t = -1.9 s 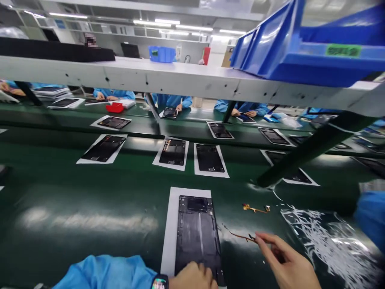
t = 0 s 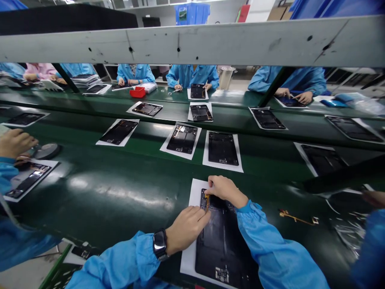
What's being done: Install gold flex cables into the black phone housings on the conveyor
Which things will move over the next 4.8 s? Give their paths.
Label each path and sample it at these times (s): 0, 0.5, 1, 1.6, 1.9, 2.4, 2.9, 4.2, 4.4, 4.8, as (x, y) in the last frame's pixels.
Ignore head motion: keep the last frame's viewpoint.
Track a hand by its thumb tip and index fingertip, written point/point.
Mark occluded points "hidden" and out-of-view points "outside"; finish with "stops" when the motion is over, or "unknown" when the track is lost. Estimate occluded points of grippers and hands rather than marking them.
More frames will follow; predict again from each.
gold flex cable: (208, 202) (209, 204) (207, 210) (200, 212) (200, 212) (202, 210) (207, 213) (226, 216) stops
left hand: (204, 220)/(211, 214) (204, 219)/(207, 220) (204, 225)/(208, 223) (206, 226)/(209, 223) (207, 226)/(209, 223) (205, 224)/(211, 219) (203, 237)/(208, 227) (198, 235)/(202, 206) stops
right hand: (207, 193)/(211, 189) (207, 195)/(210, 191) (207, 195)/(212, 189) (207, 195)/(212, 189) (207, 195)/(212, 189) (222, 187)/(214, 188) (220, 221)/(216, 219) (207, 229)/(199, 223) stops

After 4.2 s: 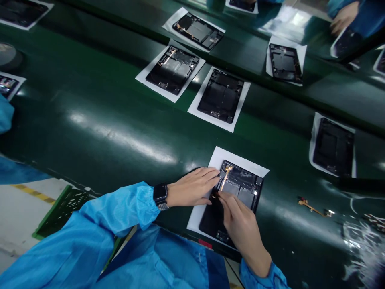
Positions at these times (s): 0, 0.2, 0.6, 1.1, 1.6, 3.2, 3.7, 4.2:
gold flex cable: (224, 180) (225, 180) (224, 180) (223, 178) (223, 176) (205, 87) stops
black housing on white sheet: (221, 96) (221, 96) (221, 96) (221, 96) (221, 96) (180, 81) (178, 84) (189, 88)
left hand: (210, 203)/(224, 181) (210, 203)/(224, 181) (211, 203)/(224, 181) (211, 203)/(224, 182) (211, 203)/(224, 182) (226, 86)/(226, 80) (177, 107)/(178, 104) (191, 116)/(193, 116)
right hand: (224, 203)/(215, 195) (224, 202)/(216, 194) (225, 205)/(219, 197) (224, 201)/(216, 195) (224, 201)/(216, 195) (300, 196)/(295, 195) unknown

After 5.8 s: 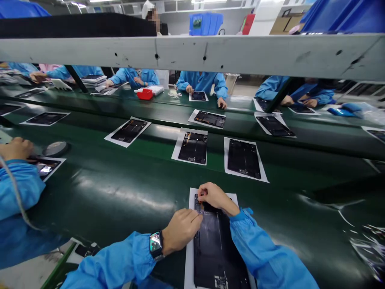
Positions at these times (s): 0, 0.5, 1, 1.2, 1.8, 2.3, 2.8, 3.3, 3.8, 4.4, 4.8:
left hand: (200, 220)/(201, 222) (200, 222)/(203, 222) (201, 226)/(207, 224) (202, 226)/(206, 224) (200, 232)/(205, 228) (200, 234)/(205, 229) (204, 237)/(205, 227) (198, 240)/(204, 231) (194, 227)/(203, 213) (197, 243)/(203, 209) (197, 243)/(202, 210)
right hand: (200, 198)/(200, 197) (199, 200)/(203, 195) (200, 201)/(202, 195) (200, 200)/(203, 195) (200, 200)/(202, 194) (200, 200)/(202, 194) (206, 195)/(205, 193) (225, 225)/(224, 229) (208, 236)/(202, 236) (203, 237)/(199, 233) (201, 236)/(199, 232)

